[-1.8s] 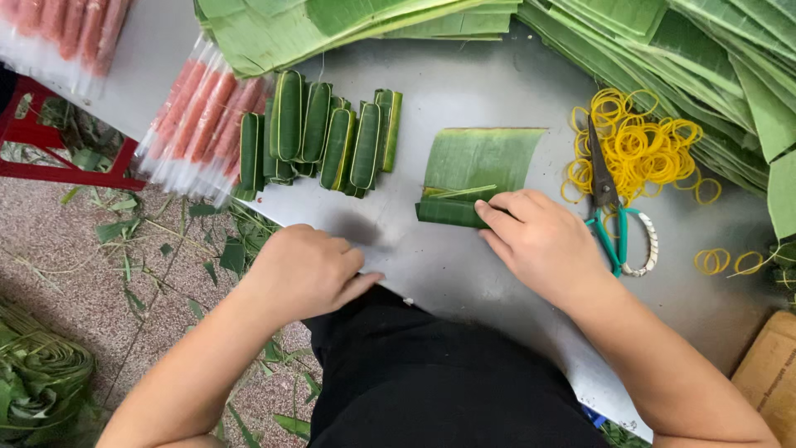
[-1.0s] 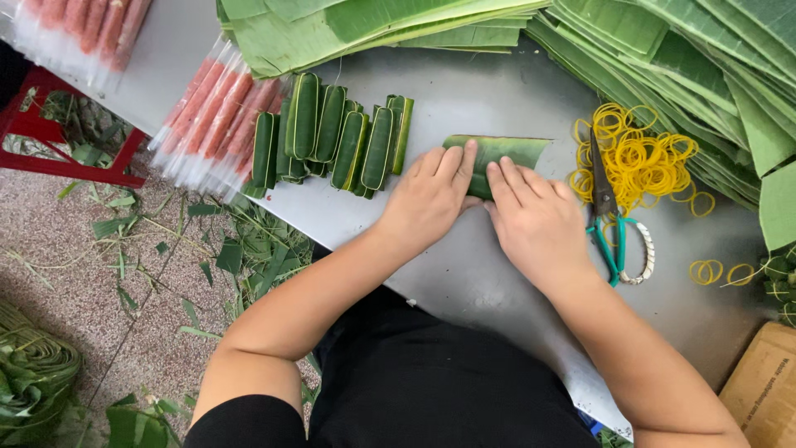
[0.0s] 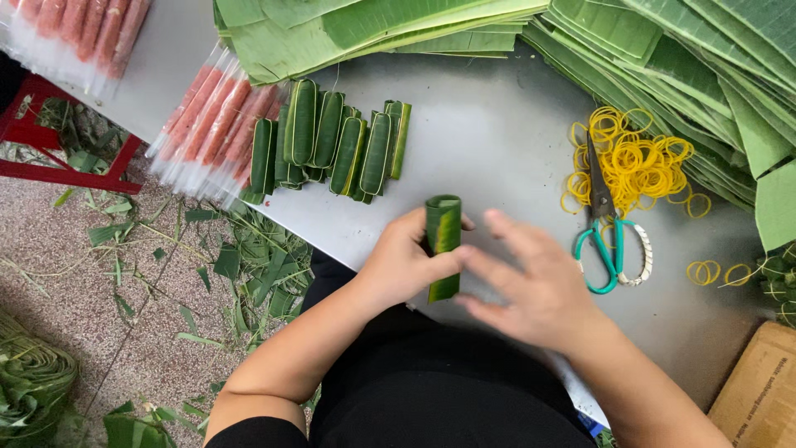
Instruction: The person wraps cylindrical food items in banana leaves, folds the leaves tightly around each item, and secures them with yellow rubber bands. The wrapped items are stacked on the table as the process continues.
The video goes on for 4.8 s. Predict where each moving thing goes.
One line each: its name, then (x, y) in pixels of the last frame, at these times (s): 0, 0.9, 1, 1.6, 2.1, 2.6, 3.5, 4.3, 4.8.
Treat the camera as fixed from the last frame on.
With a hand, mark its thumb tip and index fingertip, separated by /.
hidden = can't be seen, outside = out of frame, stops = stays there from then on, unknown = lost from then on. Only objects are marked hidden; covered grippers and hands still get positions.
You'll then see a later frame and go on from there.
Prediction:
banana leaf roll with yellow-green stripe: (443, 244) (464, 258) (464, 256) (460, 282) (473, 290) (489, 291) (453, 263) (455, 243) (437, 270)
yellow rubber band: hidden hidden hidden hidden hidden hidden (504, 224) (448, 242) (435, 276)
left hand: (469, 258)/(467, 230) (476, 306)/(465, 218) (472, 291)/(465, 226) (450, 273)/(487, 304) (457, 334)/(476, 240) (479, 327)/(484, 233) (445, 324)/(461, 209) (448, 292)/(462, 204) (471, 296)/(405, 232)
right hand: (468, 294)/(464, 250) (467, 305)/(469, 240) (467, 305)/(467, 251) (460, 281)/(461, 258) (486, 244)/(464, 250) (499, 242)/(474, 237) (523, 227)/(524, 222) (458, 296)/(467, 292) (560, 255)/(486, 235)

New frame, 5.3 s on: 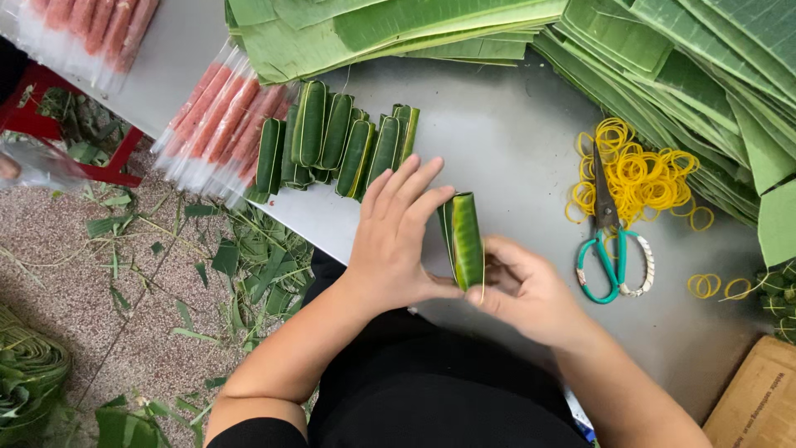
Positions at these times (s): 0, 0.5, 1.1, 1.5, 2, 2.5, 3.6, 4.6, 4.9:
banana leaf roll with yellow-green stripe: (463, 241) (451, 313) (274, 131) (353, 140) (365, 137) hidden hidden hidden hidden
bunch of leaf-wrapped rolls: (350, 142) (350, 142) (350, 142) (382, 150) (405, 152) (446, 205) (459, 234) (343, 317) (335, 300)
single leaf-wrapped roll: hidden hidden hidden hidden hidden hidden (460, 180) (445, 133) (445, 133)
yellow rubber band: (480, 249) (460, 319) hidden hidden hidden hidden hidden hidden hidden
left hand: (472, 290)/(448, 190) (426, 368)/(473, 255) (300, 125)/(268, 99) (380, 143)/(336, 104) (410, 142)/(387, 110) (452, 304)/(404, 151) (465, 316)/(409, 182) (369, 344)/(314, 268) (378, 325)/(296, 273)
right hand: (479, 299)/(463, 254) (496, 275)/(476, 283) (418, 169)/(433, 132) (405, 143)/(404, 127) (424, 152)/(424, 119) (462, 309)/(501, 154) (460, 309)/(503, 171) (387, 338)/(320, 244) (393, 291)/(350, 227)

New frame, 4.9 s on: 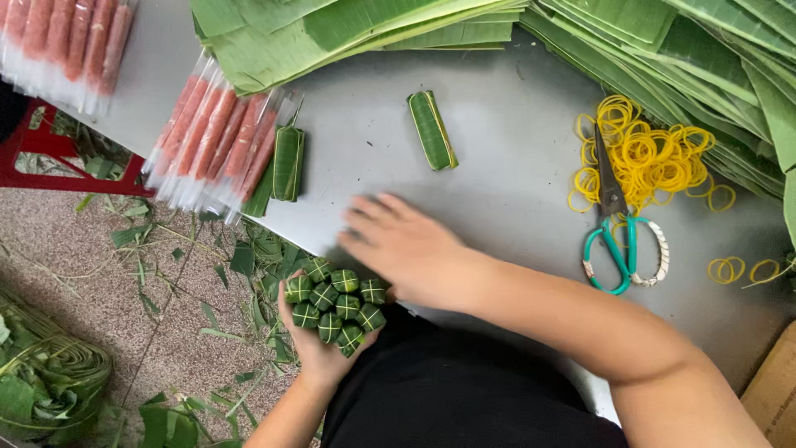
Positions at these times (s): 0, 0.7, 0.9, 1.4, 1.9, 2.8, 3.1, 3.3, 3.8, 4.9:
bunch of leaf-wrapped rolls: (333, 306) (345, 296) (349, 290) (344, 281) (337, 298) (370, 316) (443, 219) (439, 223) (416, 197) (416, 230)
yellow rubber band: hidden (547, 156) (329, 214) (309, 318) (294, 288) (349, 264) (400, 195) (421, 182) hidden hidden
left hand: (381, 326)/(294, 280) (384, 323)/(288, 276) (385, 320)/(283, 271) (366, 307)/(290, 260) (386, 311)/(293, 269) (412, 332)/(335, 259) (468, 269)/(394, 181) (450, 276)/(398, 179) (417, 258)/(378, 157) (422, 290)/(410, 176)
right hand: (392, 294)/(343, 232) (539, 177)/(548, 175) (346, 231)/(340, 215) (339, 381)/(338, 376) (304, 269)/(297, 263) (413, 276)/(385, 264) (483, 202)/(458, 184) (477, 196)/(458, 178) (461, 184)/(435, 154) (433, 287)/(447, 256)

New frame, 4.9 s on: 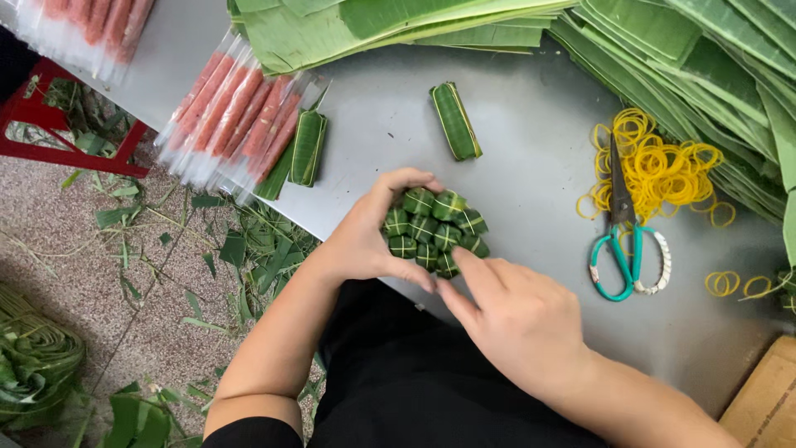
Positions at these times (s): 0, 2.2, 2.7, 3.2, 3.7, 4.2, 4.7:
bunch of leaf-wrapped rolls: (433, 230) hidden outside stops
dark green banana leaf sheet: hidden (781, 1) (760, 27) (495, 142) (478, 177) (499, 178) (472, 176)
left hand: (432, 290)/(430, 176) (441, 226)/(446, 209) (418, 199)/(438, 172) (410, 190)/(424, 171) (359, 209)/(391, 195) (282, 234)/(351, 227) (404, 199)/(417, 189)

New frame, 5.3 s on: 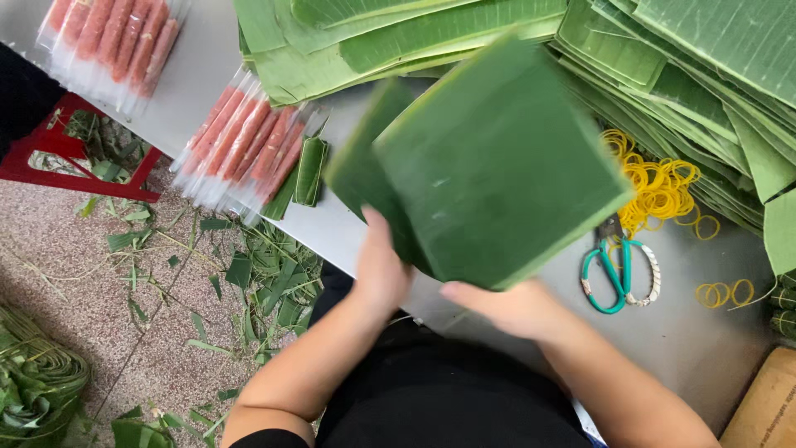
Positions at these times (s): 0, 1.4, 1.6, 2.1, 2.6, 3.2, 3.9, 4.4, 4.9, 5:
dark green banana leaf sheet: (410, 180) (373, 222) (459, 242) (460, 227) (503, 174) stops
light green banana leaf piece: hidden (731, 116) (702, 136) (560, 140) (451, 248) (450, 236) (455, 232) stops
bunch of banana leaf strips: hidden hidden hidden hidden (438, 93) (429, 134) (183, 218) (315, 220) (338, 215) (356, 208)
glossy green banana leaf sheet: hidden hidden hidden hidden hidden hidden (374, 15) (374, 15) (438, 4) (474, 29)
left hand: (374, 204)/(398, 187) (359, 209)/(354, 174) (444, 251)/(413, 183) (446, 303)/(449, 281) (396, 283)/(399, 265) (396, 275)/(410, 298) (179, 197)/(202, 179) (331, 238)/(349, 196) (353, 223)/(376, 190) (366, 209)/(391, 185)
right hand: (459, 296)/(455, 261) (692, 216)/(701, 236) (669, 208)/(659, 215) (548, 179)/(537, 165) (424, 141)/(455, 125) (425, 164)/(422, 108) (557, 169)/(534, 192) (400, 42)/(406, 14) outside (533, 6)/outside

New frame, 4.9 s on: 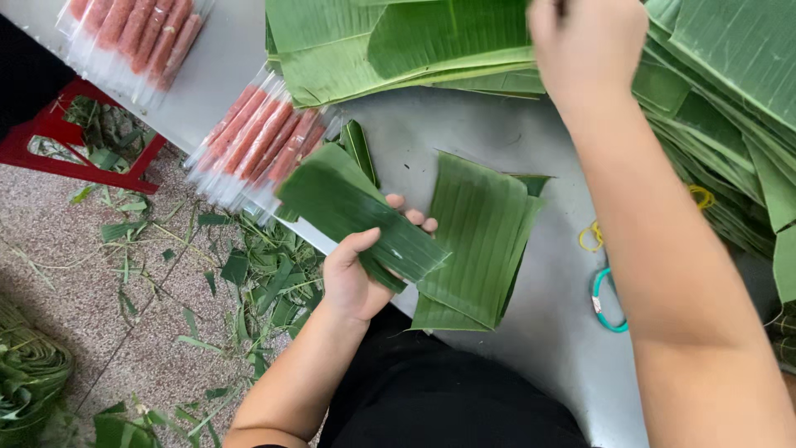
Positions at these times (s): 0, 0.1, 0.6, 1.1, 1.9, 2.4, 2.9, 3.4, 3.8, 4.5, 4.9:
bunch of banana leaf strips: (361, 218) (378, 211) (356, 172) (249, 156) (205, 156) (375, 163) (385, 189) (258, 176) (232, 199) (147, 217) (226, 195)
glossy green banana leaf sheet: (498, 19) (535, 48) (490, 190) (673, 181) (684, 221) (547, 230) (497, 246) (475, 237) stops
left hand: (376, 227)/(400, 196) (390, 214)/(414, 191) (423, 211)/(438, 189) (299, 164)/(317, 164) (290, 156)/(285, 136) (438, 238)/(433, 210) (428, 221)/(431, 202) (252, 184)/(271, 133) (263, 203)/(276, 177) (155, 245)/(172, 174) (269, 233)/(285, 185)
right hand: outside/(565, 2) (579, 26)/(580, 19) (539, 224)/(523, 225) (635, 230)/(631, 212) (659, 288)/(645, 316) (535, 298)/(521, 284) (513, 268)/(501, 248) (763, 216)/(711, 232) (369, 288)/(359, 264) (353, 283)/(357, 229) (428, 311)/(428, 254)

